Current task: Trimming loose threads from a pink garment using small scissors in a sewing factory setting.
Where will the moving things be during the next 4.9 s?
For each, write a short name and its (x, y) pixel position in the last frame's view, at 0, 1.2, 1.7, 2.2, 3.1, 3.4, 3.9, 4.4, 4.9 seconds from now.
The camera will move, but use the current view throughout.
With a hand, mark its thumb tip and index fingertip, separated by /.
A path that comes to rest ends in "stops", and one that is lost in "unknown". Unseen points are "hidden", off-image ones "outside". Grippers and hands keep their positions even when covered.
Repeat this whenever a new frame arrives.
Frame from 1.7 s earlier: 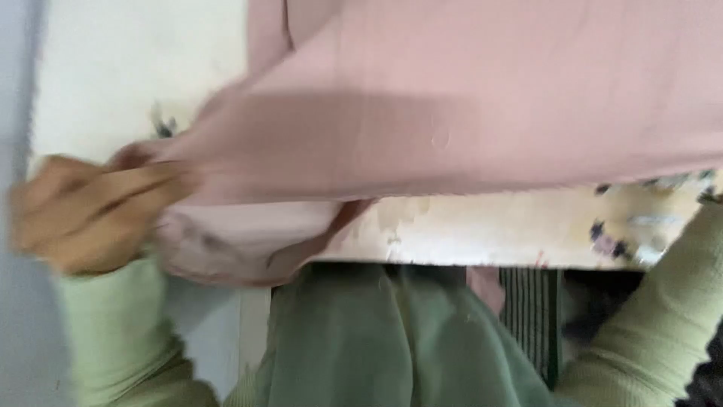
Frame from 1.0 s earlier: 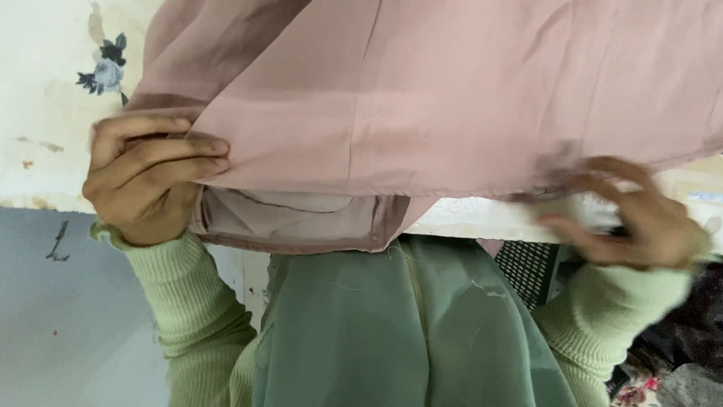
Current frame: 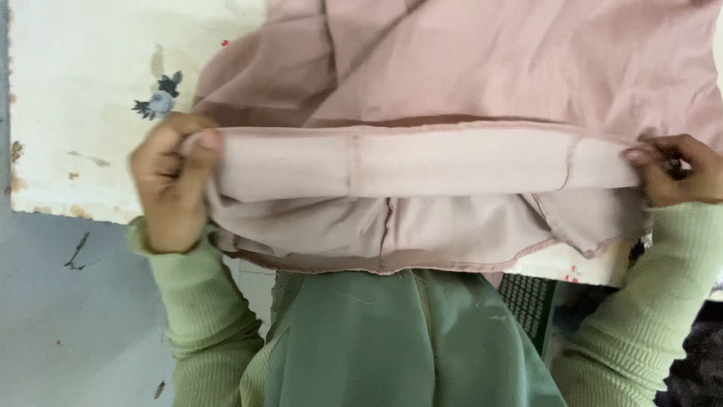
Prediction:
pink garment with wide hem: (429, 130) (483, 103) (622, 91) (555, 110) (501, 99) (508, 101) (528, 108) (534, 108) (526, 111)
small thread scissors: (672, 166) outside outside (645, 315) (576, 294) outside (622, 298) outside (599, 211)
right hand: (634, 149)/(651, 150) (698, 220)/(717, 190) outside/(705, 235) (592, 254)/(610, 242) (516, 266)/(554, 228) outside (583, 276)/(559, 264) outside (588, 201)/(603, 213)

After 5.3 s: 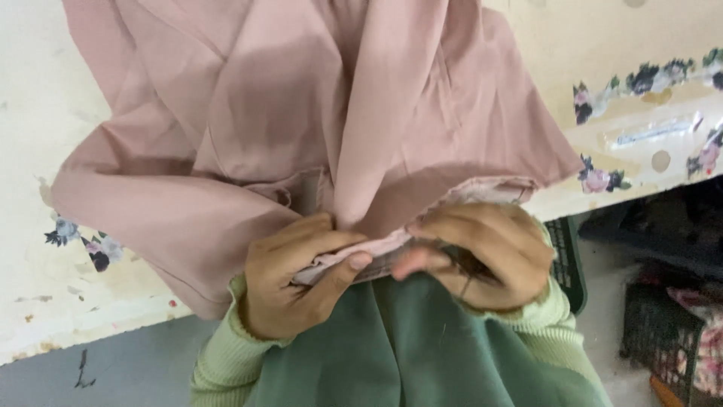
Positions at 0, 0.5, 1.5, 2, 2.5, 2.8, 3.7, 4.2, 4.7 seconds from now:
pink garment with wide hem: (311, 136) (321, 141) (324, 144) (335, 142) (326, 145) (321, 143) (307, 148) (299, 153) (303, 154)
small thread scissors: (468, 275) (470, 287) (510, 267) (513, 257) (470, 278) (471, 285) (637, 278) (489, 264) (455, 273)
left hand: (367, 255)/(368, 237) (389, 258)/(397, 251) (356, 252)/(373, 240) (382, 259)/(385, 242) (380, 240)/(378, 228) (385, 253)/(386, 240) (277, 246)/(285, 234) (365, 268)/(305, 231) (356, 253)/(319, 256)
right hand: (400, 268)/(419, 229) (450, 265)/(449, 283) (471, 262)/(467, 245) (483, 270)/(466, 273) (423, 268)/(432, 247) (418, 262)/(420, 252) (613, 232)/(648, 234) (447, 249)/(445, 240) (413, 249)/(403, 236)

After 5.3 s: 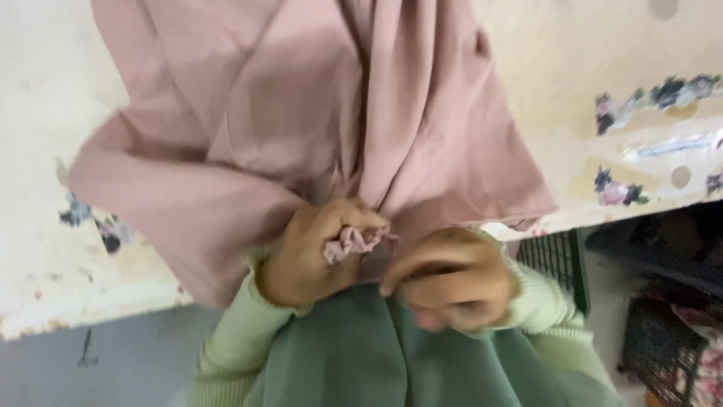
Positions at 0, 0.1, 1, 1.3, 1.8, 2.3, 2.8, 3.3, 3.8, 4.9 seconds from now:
pink garment with wide hem: (305, 136) (300, 143) (289, 139) (287, 132) (249, 142) (280, 137) (276, 141) (264, 135) (264, 142) (291, 139)
small thread scissors: (461, 305) (530, 195) (518, 206) (513, 211) (454, 260) (508, 299) (555, 240) (479, 237) (685, 213) (559, 200)
left hand: (370, 242)/(371, 236) (357, 244)/(340, 231) (218, 202)/(206, 217) (230, 190)/(194, 217) (405, 270)/(377, 222) (404, 237)/(423, 211) (387, 234)/(410, 220) (393, 261)/(365, 231) (288, 233)/(261, 215) (386, 247)/(319, 276)
right hand: (442, 302)/(415, 282) (537, 197)/(509, 184) (714, 138)/(707, 126) (450, 216)/(514, 149) (408, 257)/(406, 229) (441, 269)/(466, 252) (523, 251)/(527, 270) (416, 247)/(427, 189) (622, 163)/(632, 152) (532, 190)/(527, 200)

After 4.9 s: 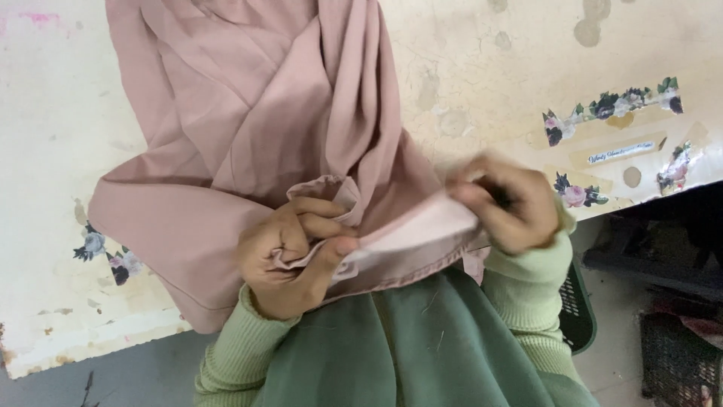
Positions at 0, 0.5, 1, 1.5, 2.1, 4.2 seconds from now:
pink garment with wide hem: (271, 158) (285, 156) (280, 159) (266, 164) (260, 160) (95, 121)
small thread scissors: (497, 194) (474, 264) (477, 279) (423, 191) (430, 253) hidden
left hand: (352, 238)/(298, 265) (419, 251)/(361, 275) (358, 235)/(338, 236) (340, 213)/(321, 243) (351, 238)/(311, 256) unknown
right hand: (475, 188)/(473, 197) (447, 245)/(420, 245) (438, 283)/(418, 273) (432, 211)/(397, 205) (384, 216)/(377, 205) (351, 106)/(357, 56)

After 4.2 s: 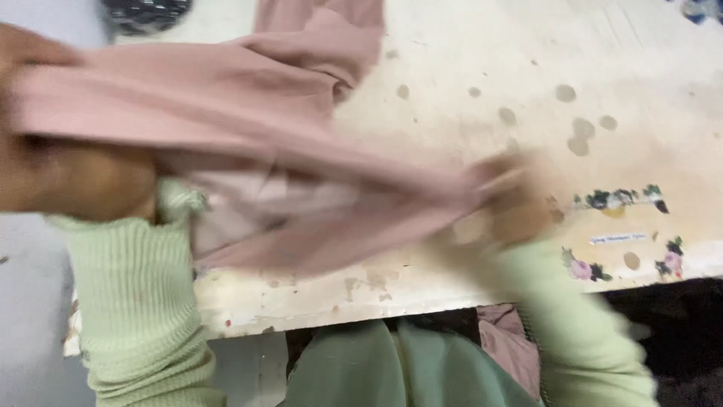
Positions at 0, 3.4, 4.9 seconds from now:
pink garment with wide hem: (260, 141) (396, 73) hidden
left hand: (69, 49)/(82, 57) (239, 119)/(241, 111) (371, 264)/(372, 248)
right hand: (403, 163)/(411, 133) (468, 122)/(474, 116) (441, 233)/(417, 218)

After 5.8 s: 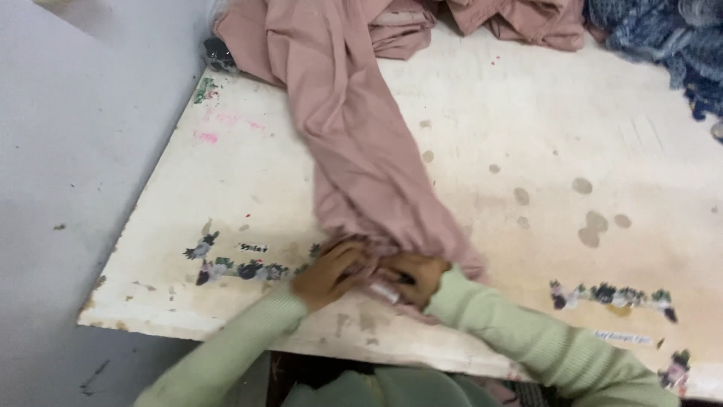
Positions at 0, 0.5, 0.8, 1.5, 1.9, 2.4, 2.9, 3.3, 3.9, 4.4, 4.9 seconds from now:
pink garment with elastic waistband: (367, 147) (335, 152) (342, 153) (338, 153) (329, 168) (345, 201) (376, 243) (331, 251) (364, 245) (369, 231) (361, 237)
small thread scissors: (402, 277) (377, 246) (377, 254) (384, 253) (366, 285) (456, 248) (572, 201) (578, 238) (588, 298) (555, 311) (451, 330)
left hand: (368, 276)/(371, 263) (336, 248)/(333, 246) (342, 269)/(339, 265) (343, 285)/(339, 287) (329, 250)/(328, 245) (247, 215)/(241, 213) (364, 235)/(369, 245) (281, 323)/(259, 273) (257, 249)/(268, 235) (342, 280)/(355, 261) (346, 246)/(350, 241)
right hand: (386, 276)/(379, 262) (348, 245)/(353, 237) (355, 260)/(354, 250) (362, 252)/(365, 243) (339, 277)/(347, 247) (361, 335)/(356, 325) (549, 187)/(608, 205) (295, 246)/(307, 232) (542, 257)/(531, 265) (519, 302)/(517, 290) (417, 293)/(427, 286)

